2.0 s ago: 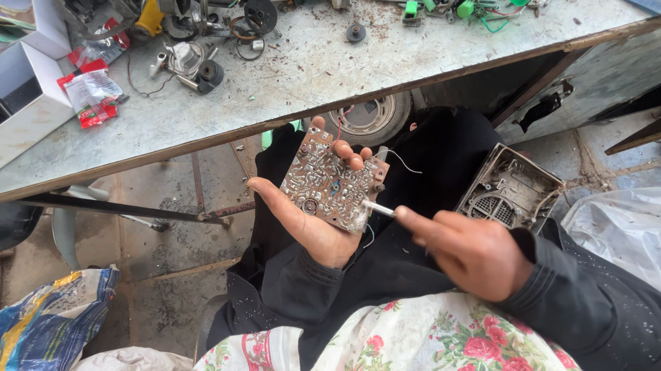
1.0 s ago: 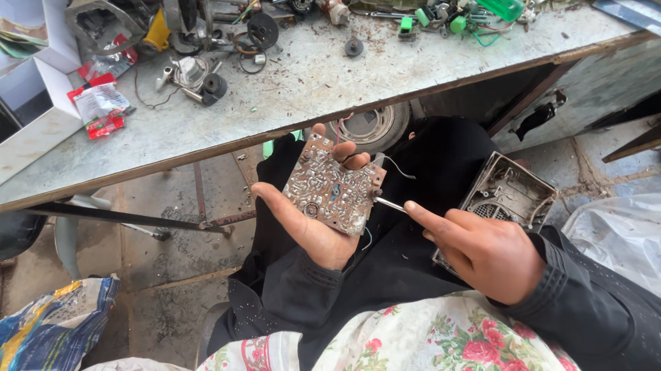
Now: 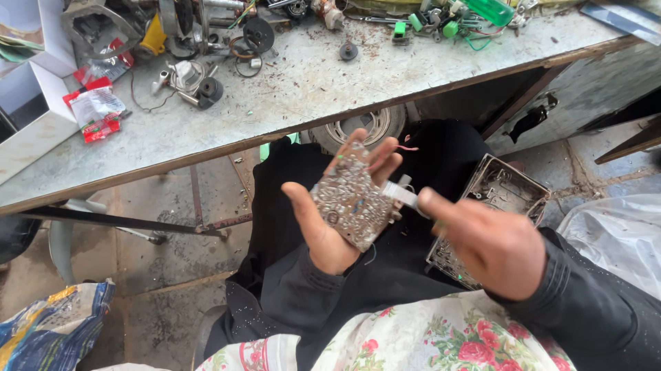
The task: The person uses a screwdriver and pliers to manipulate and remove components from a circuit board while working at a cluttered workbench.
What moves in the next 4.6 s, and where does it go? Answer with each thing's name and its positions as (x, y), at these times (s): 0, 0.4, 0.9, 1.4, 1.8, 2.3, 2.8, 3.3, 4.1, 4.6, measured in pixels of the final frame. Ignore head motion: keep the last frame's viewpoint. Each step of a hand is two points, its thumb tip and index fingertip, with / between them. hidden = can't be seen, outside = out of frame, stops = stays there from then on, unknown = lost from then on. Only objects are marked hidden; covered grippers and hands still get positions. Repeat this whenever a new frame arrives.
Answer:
brown circuit board: (353, 198) (372, 204) (381, 206) (417, 232) (416, 235) (428, 241) (415, 223) (411, 234) (423, 241) (422, 238)
green and yellow screwdriver: (432, 211) (414, 224) (467, 206) (470, 240) (463, 255) (476, 260) (479, 237) (475, 239) (486, 229) (474, 208)
left hand: (279, 186)/(361, 132) (316, 190)/(390, 142) (353, 231)/(387, 147) (439, 298)/(421, 178) (439, 293)/(423, 181) (441, 306)/(436, 191) (397, 251)/(433, 176) (383, 229)/(436, 182) (457, 303)/(433, 182) (455, 274)/(439, 179)
right hand: (448, 232)/(424, 189) (443, 245)/(410, 211) (467, 225)/(453, 211) (439, 237)/(440, 211) (439, 241)/(440, 219) (451, 234)/(449, 225) (442, 225)/(446, 205) (443, 232)/(442, 204) (447, 239)/(441, 222) (448, 218)/(433, 211)

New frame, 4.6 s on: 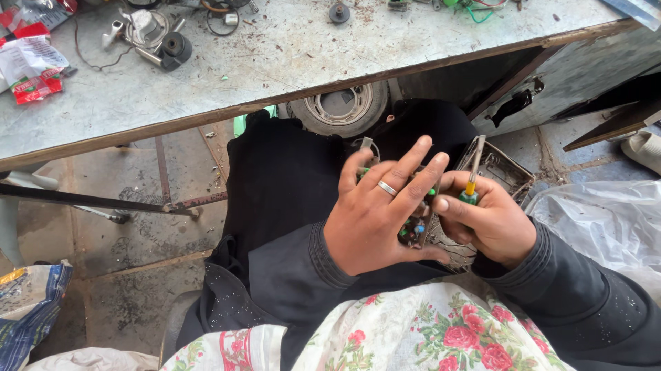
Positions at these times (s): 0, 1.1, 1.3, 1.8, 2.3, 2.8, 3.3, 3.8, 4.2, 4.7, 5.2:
brown circuit board: (417, 218) (379, 168) (367, 164) (383, 167) (411, 152) (407, 181) (370, 180) (376, 182) (372, 174) (403, 211) (420, 229)
green and yellow screwdriver: (470, 190) (440, 203) (456, 207) (469, 203) (463, 160) (448, 171) (447, 212) (431, 208) (418, 205) (457, 218) (464, 254)
left hand: (450, 257)/(444, 157) (332, 143)/(403, 140) (317, 139)/(386, 134) (348, 148)/(392, 137) (393, 167)/(382, 133) (354, 179)/(423, 138) (338, 170)/(387, 127) (357, 193)/(390, 127) (392, 206)/(378, 125) (408, 240)/(419, 159) (420, 260)/(443, 182)
right hand: (443, 199)/(427, 191) (458, 229)/(438, 189) (472, 249)/(452, 199) (466, 230)/(455, 188) (458, 183)/(454, 154) (455, 191)/(435, 168) (455, 230)/(438, 191) (437, 232)/(424, 195) (419, 226)/(407, 182) (438, 225)/(442, 208) (445, 249)/(451, 236)

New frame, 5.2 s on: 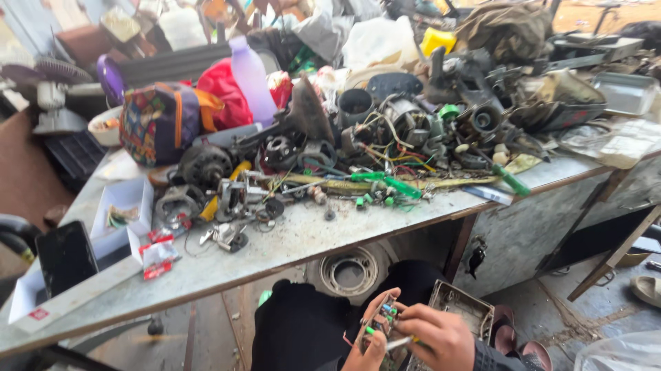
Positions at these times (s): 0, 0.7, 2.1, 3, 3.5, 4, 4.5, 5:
brown circuit board: (380, 324) (380, 336) (352, 314) (343, 311) (336, 309) (338, 308) (327, 307) (324, 305)
green and yellow screwdriver: (415, 339) (419, 347) (421, 321) (394, 325) (385, 333) (388, 335) (379, 335) (376, 338)
left hand: (375, 337)/(394, 292) (376, 345)/(392, 301) (324, 307)/(361, 273) (321, 286)/(352, 273) (326, 296)/(347, 274) (328, 307)/(347, 273) (297, 304)/(334, 271) (285, 301)/(328, 270)
right hand: (404, 339)/(400, 324) (410, 348)/(405, 329) (400, 313)/(400, 304) (416, 342)/(390, 319) (400, 352)/(377, 321) (407, 356)/(378, 318) (393, 357)/(369, 320) (391, 362)/(369, 323)

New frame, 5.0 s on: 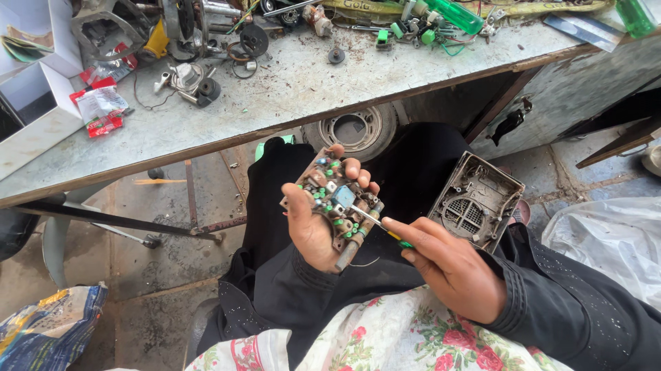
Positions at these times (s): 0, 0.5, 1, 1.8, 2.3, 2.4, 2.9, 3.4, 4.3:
brown circuit board: (335, 198) (332, 201) (342, 209) (331, 196) (339, 197) (339, 199) (345, 207) (355, 214) (354, 207)
green and yellow screwdriver: (393, 234) (400, 233) (410, 240) (386, 226) (407, 222) (418, 217) (396, 294) (418, 295) (423, 249)
left hand: (282, 191)/(342, 150) (271, 179)/(339, 152) (315, 192)/(365, 153) (278, 180)/(333, 147) (278, 169)/(342, 154) (281, 167)/(343, 156) (319, 190)/(338, 160) (377, 208)/(345, 162) (321, 171)/(368, 166)
right hand: (408, 260)/(388, 217) (414, 256)/(391, 215) (428, 264)/(397, 223) (398, 249)/(379, 208) (416, 240)/(404, 209) (427, 235)/(414, 203) (378, 292)/(363, 260) (388, 283)/(387, 259) (399, 242)/(397, 220)

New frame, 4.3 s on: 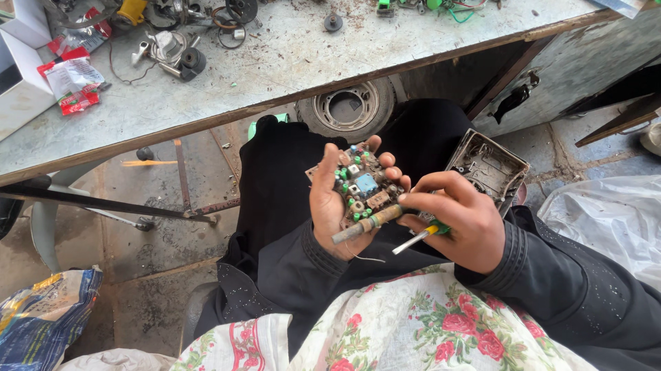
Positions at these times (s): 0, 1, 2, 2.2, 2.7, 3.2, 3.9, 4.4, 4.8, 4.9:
brown circuit board: (357, 185) (346, 179) (336, 182) (332, 182) (321, 189) (318, 190) (321, 181) (353, 183) (375, 186) (376, 186)
green and yellow screwdriver: (431, 231) (408, 245) (402, 247) (405, 239) (408, 234) (411, 237) (407, 227) (439, 248) (423, 264) (421, 267)
left hand: (322, 146)/(373, 141) (317, 142)/(352, 137) (319, 154)/(331, 137) (318, 160)/(321, 134) (347, 202)/(300, 142) (358, 211)/(293, 147) (365, 212)/(287, 140) (366, 205)/(347, 133) (405, 205)/(377, 143) (409, 205)/(376, 142)
right hand: (405, 223)/(404, 200) (388, 245)/(394, 216) (387, 250)/(374, 187) (385, 246)/(375, 187) (386, 240)/(374, 213) (386, 239)/(377, 233) (385, 236)/(373, 239) (405, 234)/(396, 214) (409, 243)/(393, 230) (408, 247)/(393, 233)

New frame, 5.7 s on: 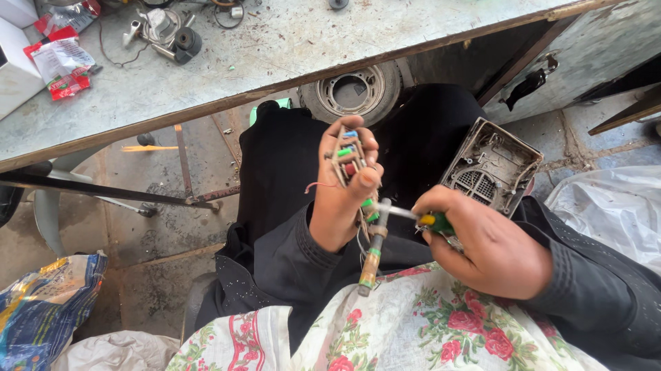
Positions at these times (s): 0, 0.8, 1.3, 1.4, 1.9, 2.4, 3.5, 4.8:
brown circuit board: (353, 167) (336, 164) (334, 165) (334, 165) (328, 174) (343, 178) (379, 190) (405, 182)
green and yellow screwdriver: (427, 220) (422, 222) (424, 223) (426, 224) (400, 216) (413, 220) (413, 228) (456, 198)
left hand: (374, 176)/(362, 120) (356, 166)/(310, 102) (352, 169)/(309, 102) (353, 170)/(307, 102) (362, 165)/(310, 110) (318, 150)/(351, 113) (426, 199)/(356, 125) (411, 193)/(401, 127)
right hand: (431, 242)/(418, 208) (447, 253)/(407, 208) (455, 261)/(415, 208) (458, 260)/(417, 210) (422, 245)/(388, 202) (412, 240)/(400, 201) (428, 239)/(413, 215) (434, 212)/(432, 200)

